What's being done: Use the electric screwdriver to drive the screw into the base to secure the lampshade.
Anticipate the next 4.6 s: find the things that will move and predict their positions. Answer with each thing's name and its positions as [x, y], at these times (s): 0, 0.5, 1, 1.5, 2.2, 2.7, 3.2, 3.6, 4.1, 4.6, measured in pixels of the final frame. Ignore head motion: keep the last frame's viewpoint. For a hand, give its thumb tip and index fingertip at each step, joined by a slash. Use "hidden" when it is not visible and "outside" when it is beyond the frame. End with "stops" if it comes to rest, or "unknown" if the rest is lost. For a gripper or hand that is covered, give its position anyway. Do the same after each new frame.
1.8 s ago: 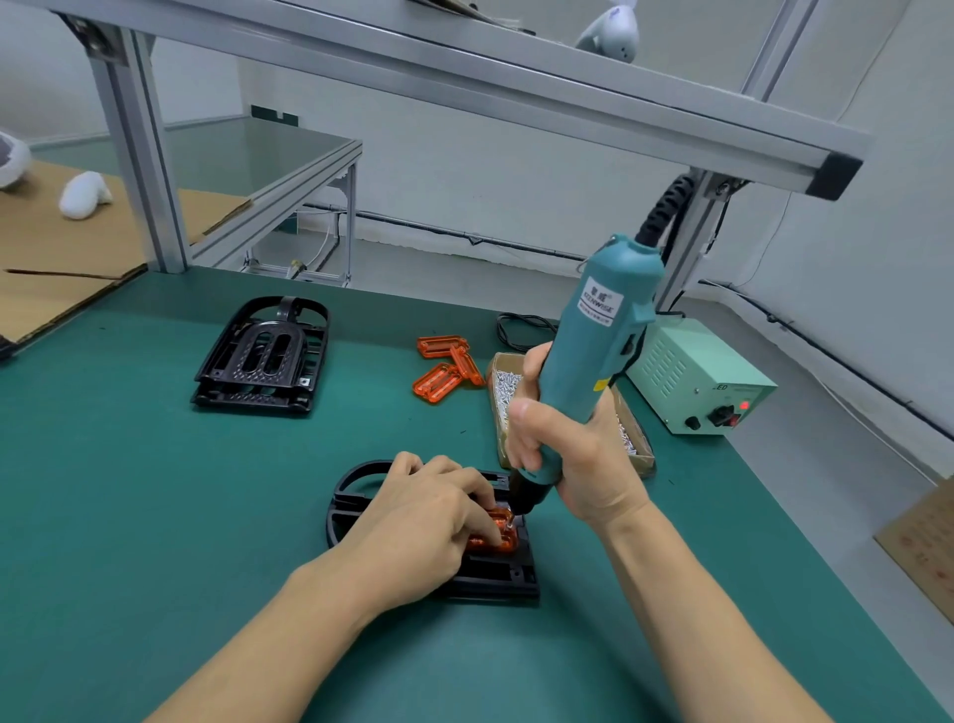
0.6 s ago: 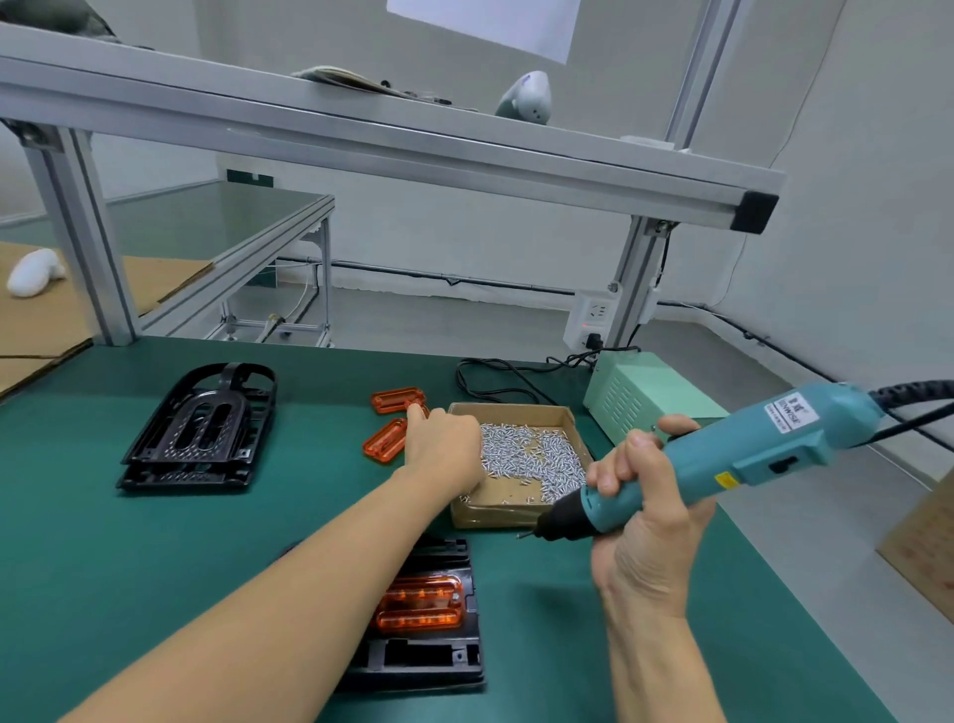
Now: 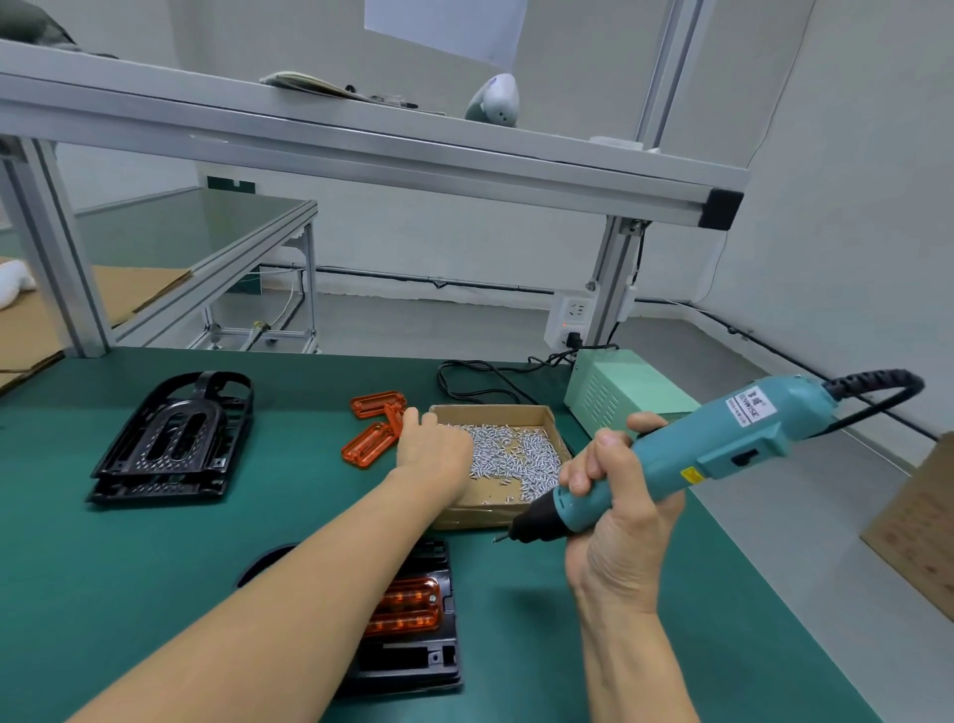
teal electric screwdriver: [678, 455] [672, 453] [617, 413] [572, 414] [573, 419] [564, 418] [400, 437] [330, 449] [246, 450] [248, 451]
black tail light with orange lampshade: [385, 620] [385, 620] [385, 620] [385, 620] [385, 620] [385, 620] [362, 622] [372, 619] stops
small silver screw: hidden [460, 450] [361, 482] [382, 504] [388, 513] [392, 519] [341, 589] [326, 605] hidden hidden
left hand: [444, 454]/[452, 455] [457, 458]/[463, 452] [360, 479]/[364, 488] [380, 518]/[390, 505] [386, 524]/[396, 515] [387, 531]/[399, 518] [329, 535]/[338, 509] [340, 556]/[348, 525] stops
right hand: [590, 434]/[625, 422] [592, 434]/[624, 420] [578, 384]/[607, 371] [548, 383]/[573, 369] [544, 390]/[570, 374] [539, 394]/[560, 372] [419, 423]/[433, 397] [368, 439]/[383, 409] [315, 456]/[317, 424] [316, 459]/[334, 419]

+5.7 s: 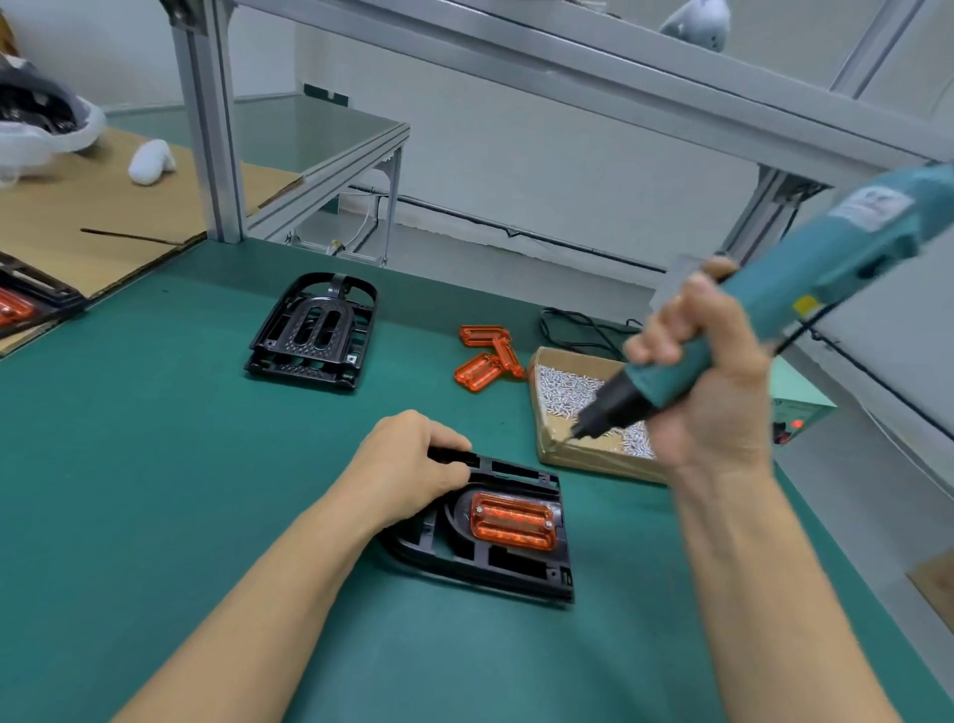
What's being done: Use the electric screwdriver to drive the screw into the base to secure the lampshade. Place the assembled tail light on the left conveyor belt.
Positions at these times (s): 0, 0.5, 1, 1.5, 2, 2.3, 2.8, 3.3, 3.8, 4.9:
teal electric screwdriver: [768, 295] [850, 562] [754, 561] [754, 558] [741, 517] stops
black tail light with orange lampshade: [480, 525] [479, 519] [476, 518] [475, 517] [468, 532] [464, 531] [442, 444] [208, 399] outside outside
left hand: [461, 466]/[473, 442] [463, 468]/[477, 450] [470, 480]/[474, 449] [471, 488]/[475, 446] [462, 481]/[483, 441] [455, 470]/[483, 423] [400, 427]/[339, 338] [217, 418]/[62, 332] outside outside
right hand: [669, 283]/[699, 272] [800, 511]/[812, 542] [722, 519]/[760, 540] [711, 498]/[770, 533] [532, 449]/[529, 424] [479, 495]/[468, 436] [464, 444]/[473, 385] [240, 394]/[264, 333] [77, 307]/[83, 260] [27, 269]/[10, 235]

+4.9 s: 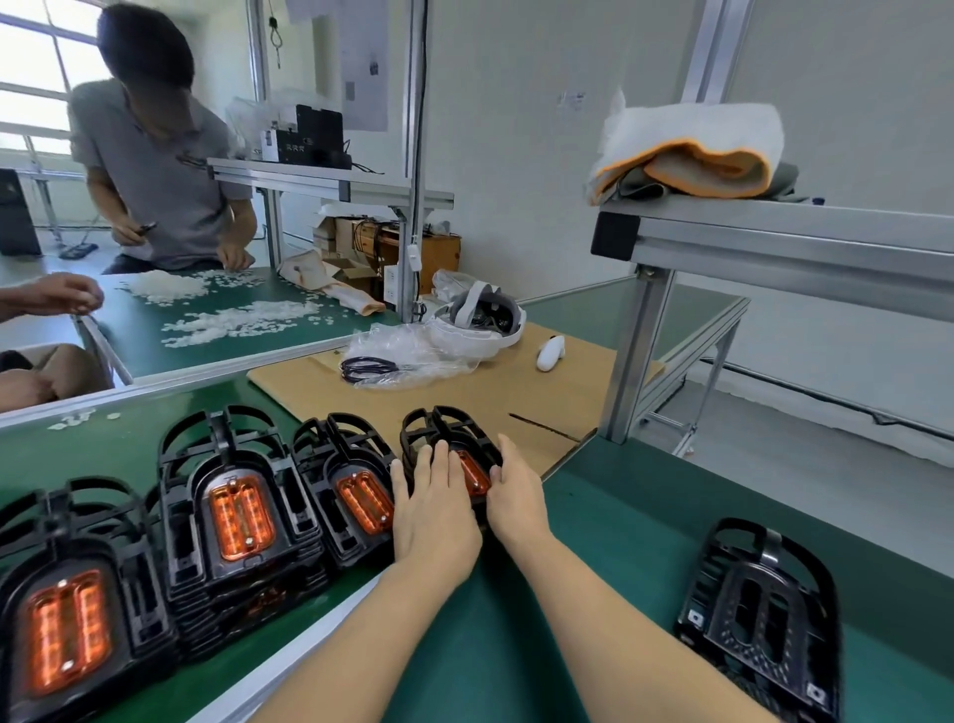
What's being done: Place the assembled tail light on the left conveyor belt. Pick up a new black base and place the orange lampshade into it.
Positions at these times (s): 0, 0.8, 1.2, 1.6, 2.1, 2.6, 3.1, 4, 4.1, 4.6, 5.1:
black tail light with orange lampshade: [452, 459] [452, 446] [475, 473] stops
black plastic base: [762, 619] [762, 619] [762, 619] [762, 619] [838, 642] [848, 684] [841, 702] outside outside outside outside
left hand: [468, 493]/[449, 433] [501, 485]/[485, 433] [625, 535]/[606, 483] [711, 591]/[679, 542] [760, 615]/[737, 548] [790, 673]/[748, 583] outside/[750, 577] [926, 714]/outside outside outside outside
right hand: [502, 468]/[495, 436] [517, 481]/[522, 444] [664, 527]/[689, 475] [840, 656]/[851, 635] [917, 683]/[930, 621] outside/[925, 675] outside outside outside outside outside

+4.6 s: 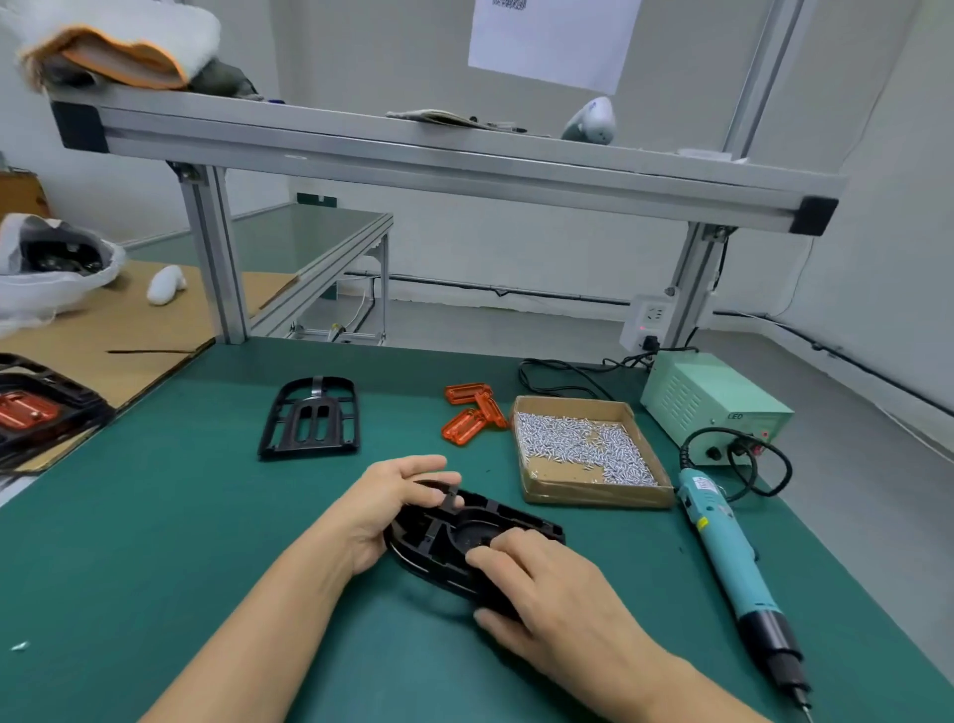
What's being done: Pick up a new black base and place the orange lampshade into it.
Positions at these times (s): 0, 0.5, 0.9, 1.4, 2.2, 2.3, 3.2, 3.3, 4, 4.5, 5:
teal electric screwdriver: [735, 564] [735, 564] [735, 564] [735, 564] [735, 564] [735, 564] [735, 564] [735, 564] [735, 564] [738, 576] [751, 551]
black plastic base: [470, 544] [482, 568] [477, 563] [479, 559] [484, 556] [484, 556] [486, 574] [487, 575] [493, 565] stops
orange lampshade: [464, 426] [464, 426] [455, 429] [472, 404] [521, 438] [524, 441] [505, 560] [508, 557] [513, 559] stops
left hand: [437, 504]/[449, 466] [421, 508]/[458, 484] [412, 502]/[451, 478] [424, 475]/[438, 453] [484, 450]/[491, 417] [483, 452]/[496, 418] [457, 508]/[485, 497] [469, 512]/[494, 503] [503, 544]/[499, 518] [530, 436]/[538, 437] [585, 459]/[594, 462]
right hand: [483, 631]/[475, 575] [500, 444]/[493, 437] [454, 433]/[459, 425] [474, 398]/[459, 401] [554, 449]/[532, 432] [557, 455]/[537, 436] [556, 573]/[538, 576] [567, 564]/[545, 572] [544, 566]/[531, 539] [678, 504]/[694, 484] [718, 559]/[730, 543]

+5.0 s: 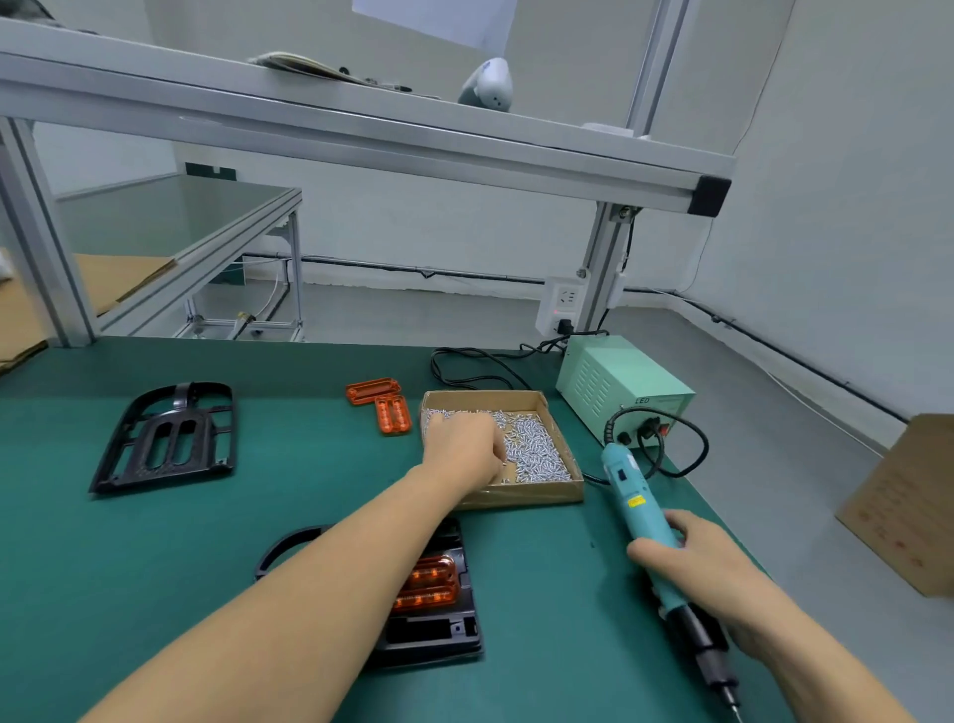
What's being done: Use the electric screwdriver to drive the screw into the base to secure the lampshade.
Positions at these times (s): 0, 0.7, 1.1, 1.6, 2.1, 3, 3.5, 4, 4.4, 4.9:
teal electric screwdriver: [656, 544] [763, 460] [727, 432] [664, 387] [646, 391] [630, 412] [575, 416] [465, 436] [429, 438] [341, 462]
small silver screw: hidden hidden [462, 457] [439, 490] [434, 491] [435, 500] [446, 544] [438, 575] [435, 575] [426, 584]
left hand: [496, 457]/[506, 458] [499, 458]/[496, 465] [459, 466]/[464, 456] [439, 507]/[438, 480] [437, 507]/[437, 483] [435, 514]/[441, 493] [394, 521]/[427, 510] [396, 566]/[457, 564] [398, 569]/[456, 569] [401, 570]/[461, 573]
right hand: [626, 553]/[639, 532] [699, 448]/[708, 419] [662, 417]/[681, 395] [598, 349]/[630, 349] [590, 351]/[623, 348] [574, 378]/[600, 367] [542, 394]/[566, 379] [476, 423]/[491, 401] [457, 429]/[466, 405] [422, 450]/[428, 420]

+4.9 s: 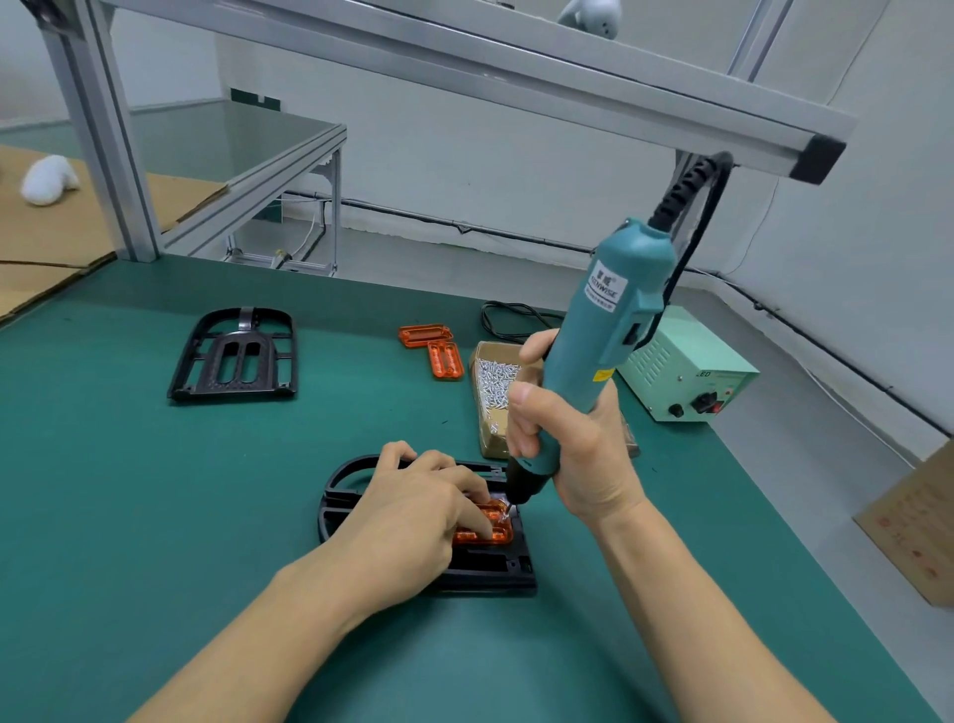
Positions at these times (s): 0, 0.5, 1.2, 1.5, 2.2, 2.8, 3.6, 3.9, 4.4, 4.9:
teal electric screwdriver: [587, 352] [578, 345] [584, 353] [595, 353] [743, 363] [773, 409] [765, 410] [776, 409] [786, 384] [761, 367]
small silver screw: hidden hidden hidden hidden hidden hidden hidden [541, 391] [497, 452] [493, 458]
left hand: [460, 504]/[516, 515] [458, 504]/[511, 516] [460, 504]/[511, 519] [460, 504]/[510, 520] [468, 501]/[511, 520] [523, 391]/[531, 396] [530, 407]/[531, 414] [537, 387]/[544, 392] [500, 463]/[489, 439] [495, 464]/[486, 438]
right hand: [508, 389]/[519, 360] [500, 385]/[506, 353] [508, 403]/[520, 369] [521, 389]/[531, 352] [649, 353]/[681, 333] [690, 381]/[724, 371] [680, 383]/[718, 374] [688, 383]/[725, 372] [703, 351]/[736, 342] [670, 340]/[699, 324]

